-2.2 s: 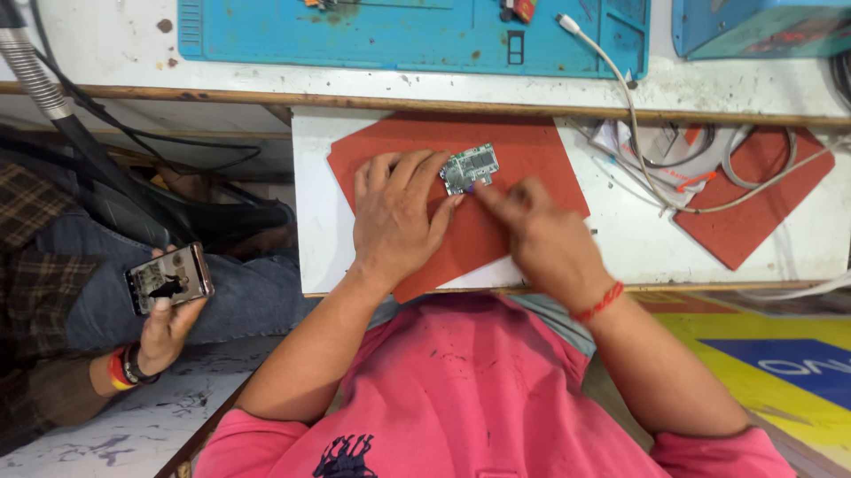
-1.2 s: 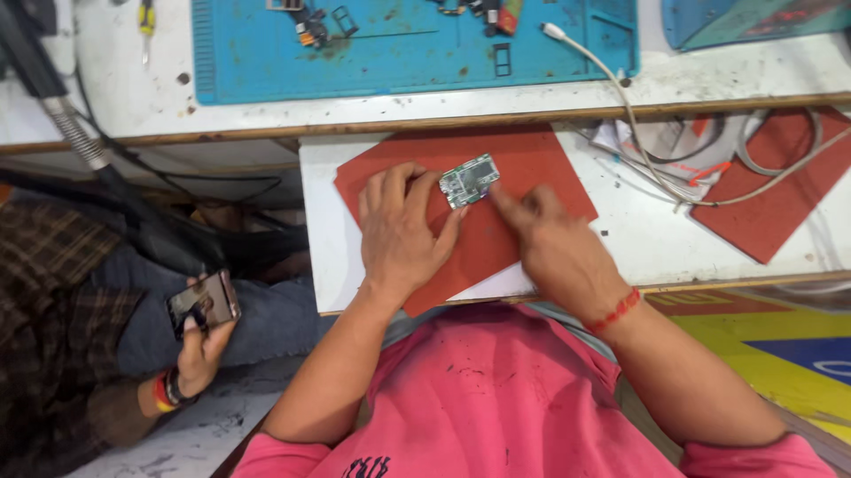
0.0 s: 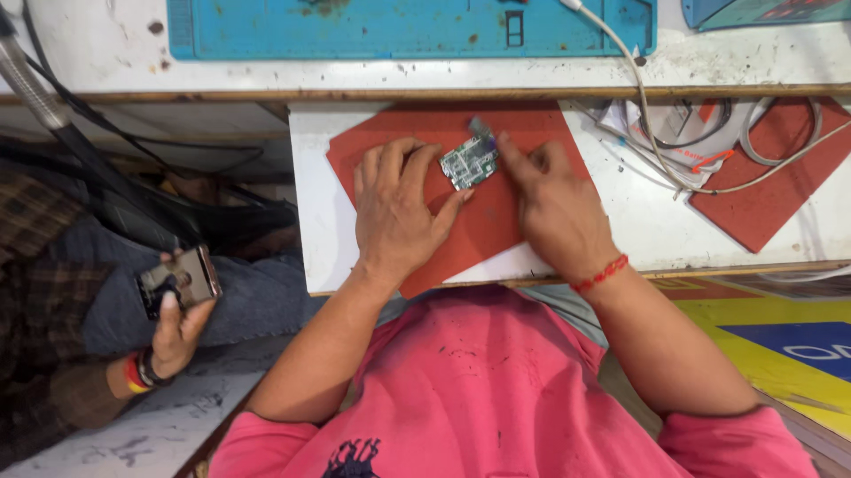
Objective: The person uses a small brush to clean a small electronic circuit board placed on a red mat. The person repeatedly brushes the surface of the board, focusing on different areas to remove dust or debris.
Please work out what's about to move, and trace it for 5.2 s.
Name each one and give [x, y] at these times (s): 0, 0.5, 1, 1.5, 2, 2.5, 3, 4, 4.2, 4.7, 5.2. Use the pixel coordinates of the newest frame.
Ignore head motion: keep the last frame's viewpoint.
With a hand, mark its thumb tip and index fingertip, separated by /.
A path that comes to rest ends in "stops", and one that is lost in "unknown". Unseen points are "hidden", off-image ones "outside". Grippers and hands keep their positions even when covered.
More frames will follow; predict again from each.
purple toothbrush: [507, 151] [478, 182] [508, 156] [500, 179] [491, 186] [486, 198] [485, 192] [504, 174] [491, 199] [484, 186] [513, 187]
right hand: [521, 203]/[485, 158] [508, 214]/[472, 171] [522, 192]/[489, 154] [518, 202]/[495, 163] [518, 205]/[486, 165] [524, 207]/[487, 162] [527, 202]/[495, 159] [526, 195]/[485, 162] [529, 213]/[485, 176] [522, 209]/[486, 168] [528, 199]/[513, 161]

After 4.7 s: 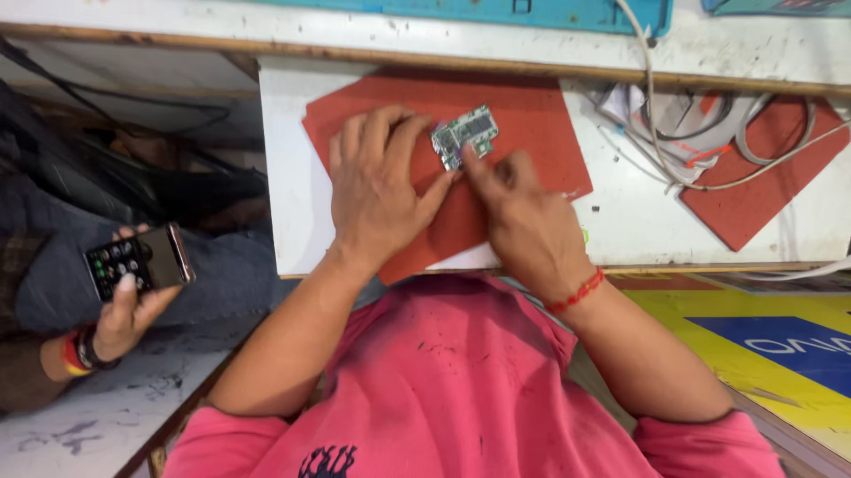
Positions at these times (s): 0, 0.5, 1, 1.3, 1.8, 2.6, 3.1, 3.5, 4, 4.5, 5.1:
purple toothbrush: [472, 159] [503, 163] [428, 144] [477, 203] [414, 157] [430, 177] [405, 169] [411, 176] [423, 148] [419, 165] [448, 170]
small green circuit board: [464, 138] [464, 133] [463, 120] [463, 120] [457, 122] [447, 131] [447, 133] stops
left hand: [453, 170]/[426, 114] [451, 164]/[431, 120] [431, 157]/[449, 183] [459, 223]/[461, 214] [408, 178]/[414, 149] [396, 185]/[409, 157] [385, 209]/[402, 156] [395, 212]/[398, 154] [396, 203]/[414, 152] [393, 207]/[412, 153] [413, 199]/[432, 148]
right hand: [511, 188]/[476, 140] [518, 177]/[505, 134] [483, 187]/[504, 117] [506, 198]/[494, 176] [474, 144]/[479, 94] [477, 149]/[475, 109] [481, 152]/[479, 115] [483, 151]/[478, 115] [480, 154]/[477, 119] [480, 161]/[473, 121] [482, 155]/[481, 119]

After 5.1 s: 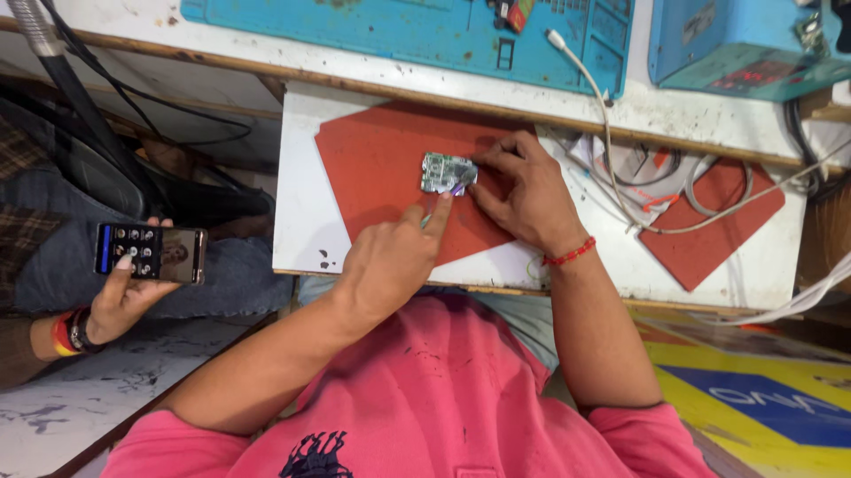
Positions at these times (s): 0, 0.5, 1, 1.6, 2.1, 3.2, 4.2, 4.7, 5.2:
purple toothbrush: [445, 202] [445, 206] [439, 214] [435, 220] [443, 187] [426, 209] [430, 215] stops
left hand: [412, 224]/[433, 182] [415, 240]/[437, 194] [417, 238]/[434, 197] [408, 247]/[429, 200] [413, 233]/[431, 190] [393, 236]/[411, 189] [394, 239]/[414, 193] [396, 244]/[416, 196] [410, 250]/[423, 203]
right hand: [476, 191]/[477, 160] [479, 192]/[481, 161] [479, 191]/[483, 157] [480, 192]/[479, 161] [480, 192]/[479, 160] [463, 201]/[462, 156] [466, 199]/[463, 158] [467, 198]/[465, 158] [477, 192]/[472, 160]

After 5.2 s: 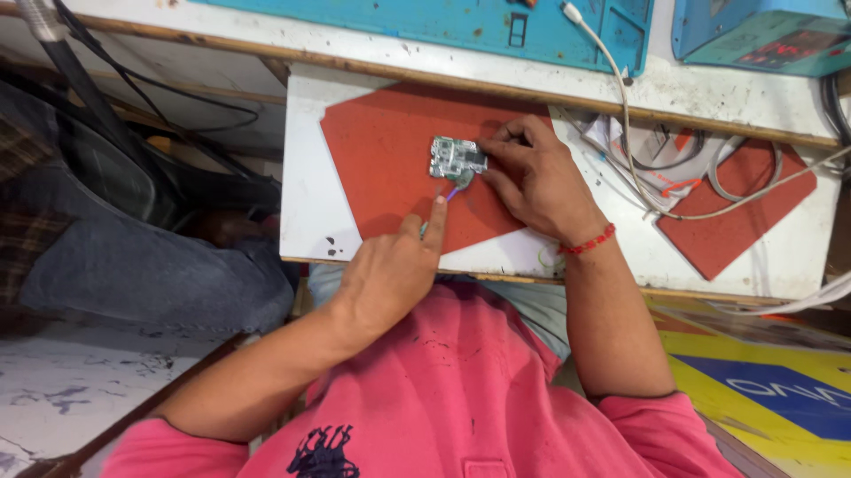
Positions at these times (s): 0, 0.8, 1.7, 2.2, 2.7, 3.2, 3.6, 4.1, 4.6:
purple toothbrush: [440, 206] [416, 165] [408, 165] [420, 182] [447, 200] [517, 180] [463, 188] [491, 174] [503, 151]
left hand: [418, 237]/[432, 189] [394, 217]/[414, 171] [395, 220]/[415, 173] [402, 224]/[421, 179] [439, 215]/[454, 210] [444, 187]/[434, 139] [452, 182]/[429, 136] [454, 184]/[435, 127] [457, 182]/[441, 139]
right hand: [488, 179]/[483, 146] [479, 182]/[478, 143] [482, 180]/[479, 149] [480, 178]/[477, 147] [460, 203]/[450, 183] [517, 191]/[504, 172] [495, 213]/[472, 167] [508, 207]/[482, 166] [516, 203]/[488, 159]

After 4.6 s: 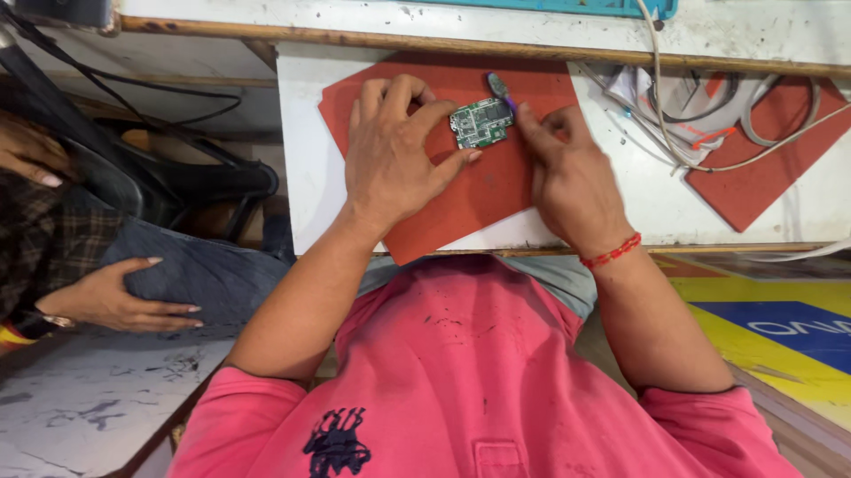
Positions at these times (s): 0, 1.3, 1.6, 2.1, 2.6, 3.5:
purple toothbrush: [523, 117] [497, 168] [497, 164] [506, 151] [506, 152] [494, 148]
small green circuit board: [481, 123] [493, 118] [478, 128] [478, 118] [487, 120] [500, 108]
right hand: [540, 173]/[506, 128] [515, 189]/[493, 149] [536, 188]/[506, 138] [542, 171]/[515, 124] [533, 174]/[499, 134] [541, 169]/[506, 119]

